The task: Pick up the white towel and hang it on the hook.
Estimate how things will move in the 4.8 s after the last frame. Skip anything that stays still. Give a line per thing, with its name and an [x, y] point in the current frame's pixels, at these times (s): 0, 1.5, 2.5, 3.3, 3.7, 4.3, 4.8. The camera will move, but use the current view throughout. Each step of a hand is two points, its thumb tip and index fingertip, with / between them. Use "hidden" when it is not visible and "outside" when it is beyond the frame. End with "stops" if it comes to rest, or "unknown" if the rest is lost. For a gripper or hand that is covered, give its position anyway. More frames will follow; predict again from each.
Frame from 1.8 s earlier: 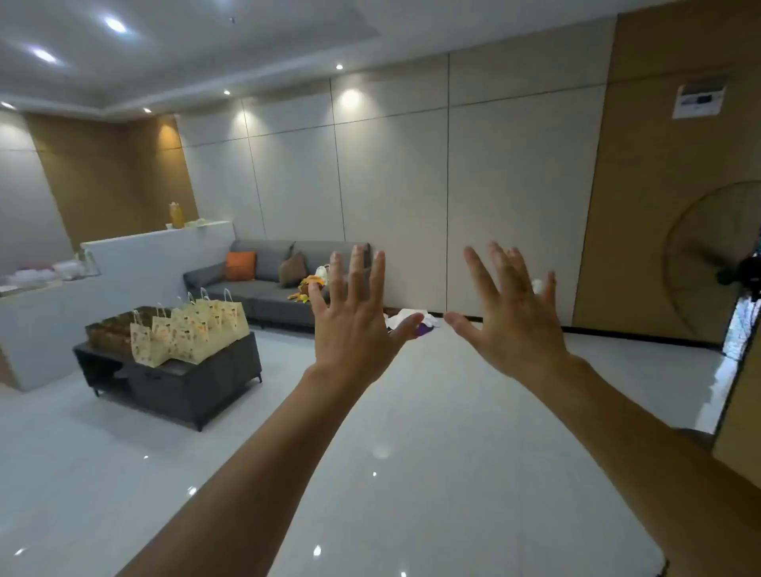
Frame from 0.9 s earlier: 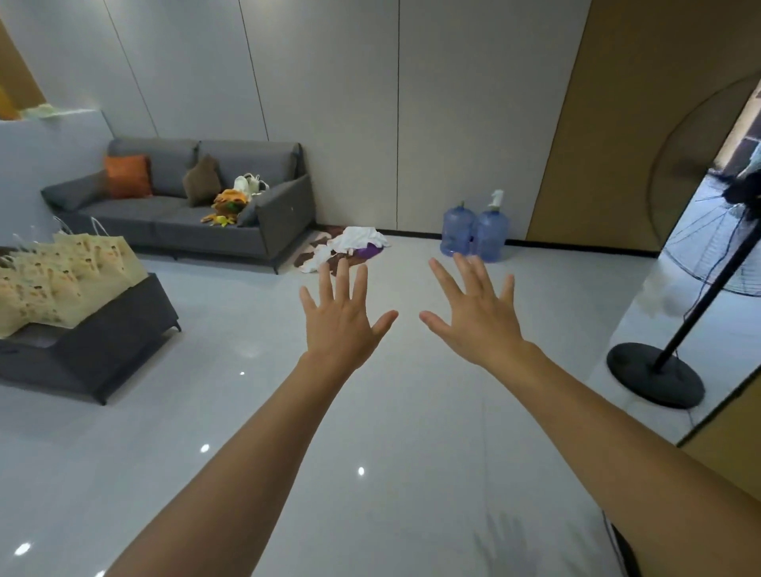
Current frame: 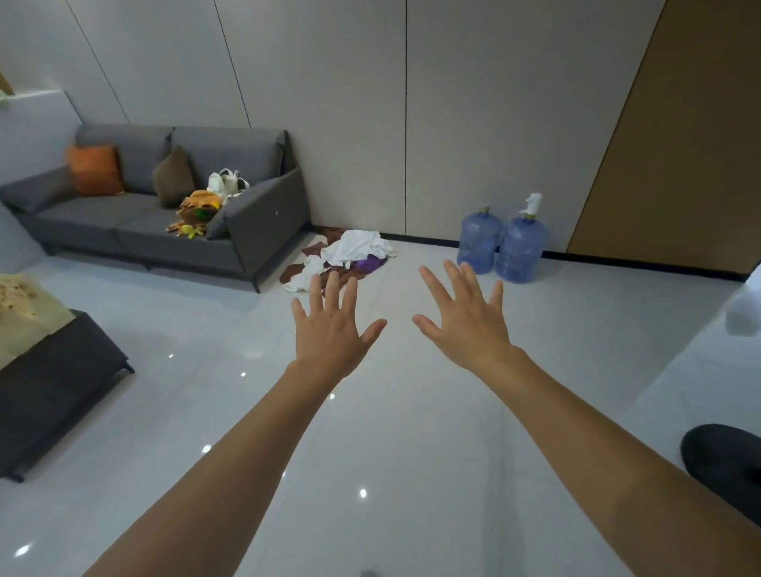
left hand: [386, 315]/[354, 272] [384, 152]/[370, 145] [352, 166]/[340, 166] [348, 247]/[339, 249] [344, 257]/[337, 257] [344, 244]/[344, 244] [320, 236]/[320, 235]
right hand: [414, 310]/[427, 261] [392, 149]/[394, 135] [359, 159]/[357, 153] [354, 243]/[350, 236] [352, 254]/[346, 249] [349, 250]/[345, 244] [348, 245]/[350, 245]

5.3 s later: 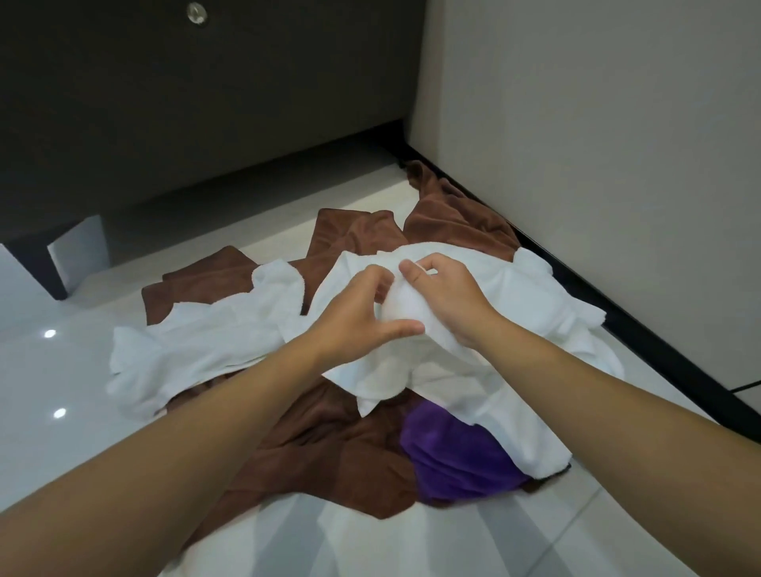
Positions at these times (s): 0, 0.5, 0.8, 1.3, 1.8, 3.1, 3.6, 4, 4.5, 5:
white towel: [416, 303] [383, 301] [376, 309] [361, 299] [392, 318] [373, 325] [405, 310] [390, 312] [399, 323] [415, 327]
left hand: [424, 325]/[397, 285] [353, 246]/[353, 280] [360, 248]/[366, 260] [262, 219]/[272, 244] [407, 272]/[389, 290] [364, 258]/[375, 254] [396, 273]/[374, 300] [366, 248]/[362, 277] [403, 262]/[409, 238] [431, 269]/[421, 261]
right hand: [403, 256]/[406, 268] [376, 317]/[386, 260] [395, 296]/[401, 288] [432, 286]/[440, 294] [406, 275]/[425, 276] [369, 290]/[385, 274] [414, 244]/[414, 257] [386, 272]/[395, 259] [404, 271]/[422, 256] [422, 270]/[430, 238]

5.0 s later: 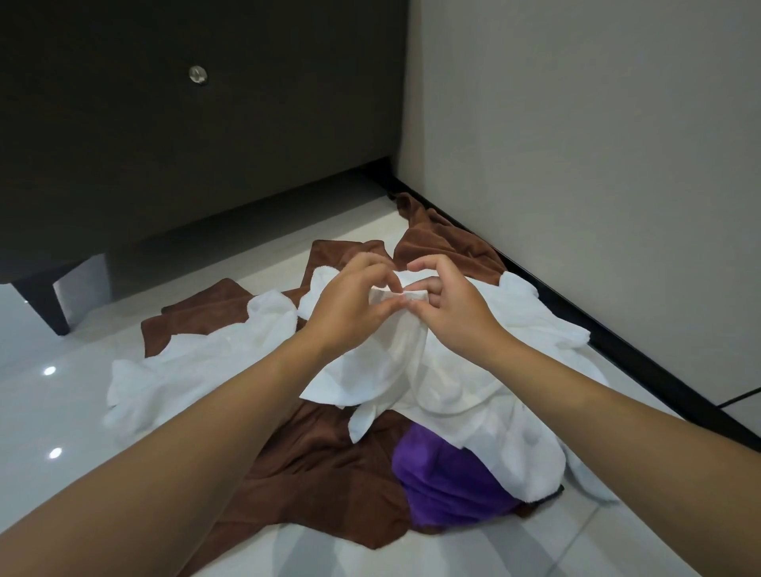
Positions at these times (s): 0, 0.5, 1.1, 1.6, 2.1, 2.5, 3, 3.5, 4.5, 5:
white towel: [398, 351] [408, 354] [403, 365] [414, 362] [443, 341] [438, 320] [435, 334] [402, 346] [409, 341] [413, 339]
left hand: [410, 295]/[401, 288] [410, 311]/[392, 300] [411, 326]/[408, 324] [414, 326]/[402, 333] [374, 347]/[354, 348] [323, 300]/[324, 289] [320, 321]/[316, 325] [312, 308]/[320, 303] [295, 321]/[299, 307] [297, 314]/[301, 314]
right hand: [402, 296]/[407, 267] [411, 298]/[418, 289] [409, 332]/[419, 308] [426, 327]/[446, 317] [520, 271]/[533, 276] [553, 246]/[566, 259] [544, 265]/[555, 275] [454, 282]/[466, 284] [501, 276]/[511, 283] [504, 277]/[514, 285]

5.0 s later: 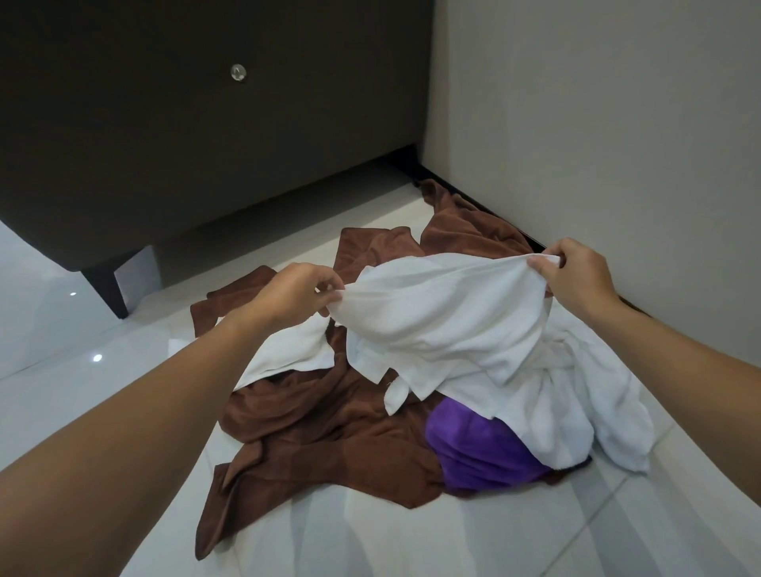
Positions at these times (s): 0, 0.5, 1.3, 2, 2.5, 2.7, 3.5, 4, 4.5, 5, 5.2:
white towel: [446, 315] [447, 317] [445, 316] [442, 315] [444, 311] [448, 311] [443, 311] [438, 323] [457, 294] [505, 116] outside
left hand: [338, 293]/[341, 293] [337, 307]/[331, 312] [314, 304]/[323, 291] [325, 290]/[329, 290] [338, 252]/[338, 253] [361, 231]/[361, 237] [418, 278]/[404, 290] [409, 309]/[391, 312] [350, 244]/[348, 251] [327, 23]/[319, 29] outside
right hand: [534, 256]/[543, 263] [540, 260]/[550, 266] [531, 259]/[542, 265] [538, 261]/[547, 265] [549, 290]/[560, 292] [536, 305]/[545, 301] [462, 243]/[469, 252] [517, 217]/[513, 224] [599, 192]/[593, 195] [714, 28]/[711, 39] outside

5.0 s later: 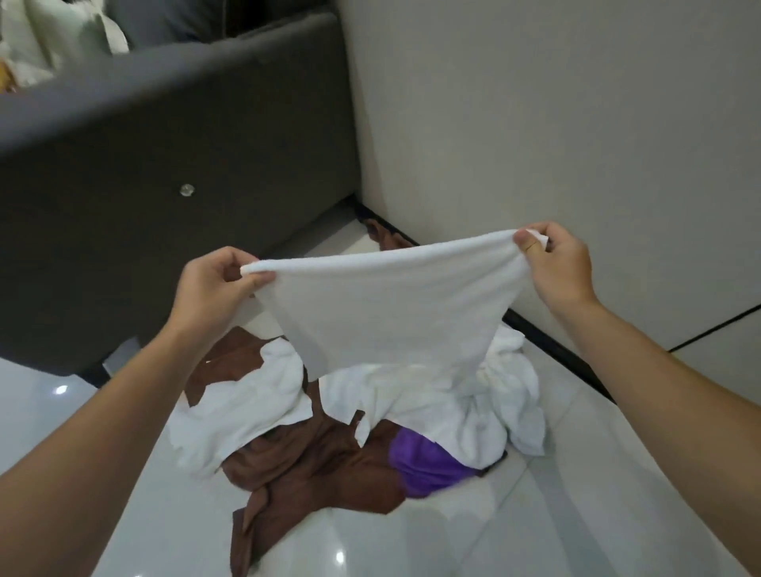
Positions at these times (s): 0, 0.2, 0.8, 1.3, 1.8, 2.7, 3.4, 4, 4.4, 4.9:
white towel: [398, 309] [419, 194] hidden hidden hidden hidden hidden hidden hidden hidden
left hand: [273, 268]/[268, 267] [199, 158]/[188, 151] unknown
right hand: [521, 231]/[520, 239] [617, 123]/[623, 139] unknown

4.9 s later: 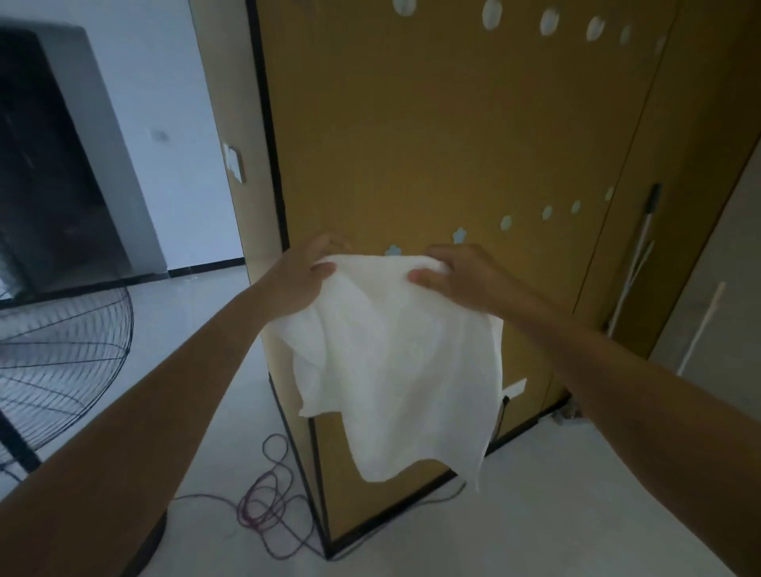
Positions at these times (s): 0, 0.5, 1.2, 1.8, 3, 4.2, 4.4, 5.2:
white towel: [398, 357] [416, 202] [392, 106] [332, 91] [340, 103] [423, 133] [423, 133] hidden
left hand: [328, 259]/[352, 250] [366, 131]/[360, 119] outside outside [296, 39]/[289, 37] [299, 307]/[224, 287] [193, 472]/[84, 448] unknown
right hand: [408, 270]/[422, 281] [397, 133]/[414, 141] [349, 13]/[334, 4] outside [321, 12]/[319, 35] [295, 314]/[272, 270] [221, 450]/[179, 384] unknown

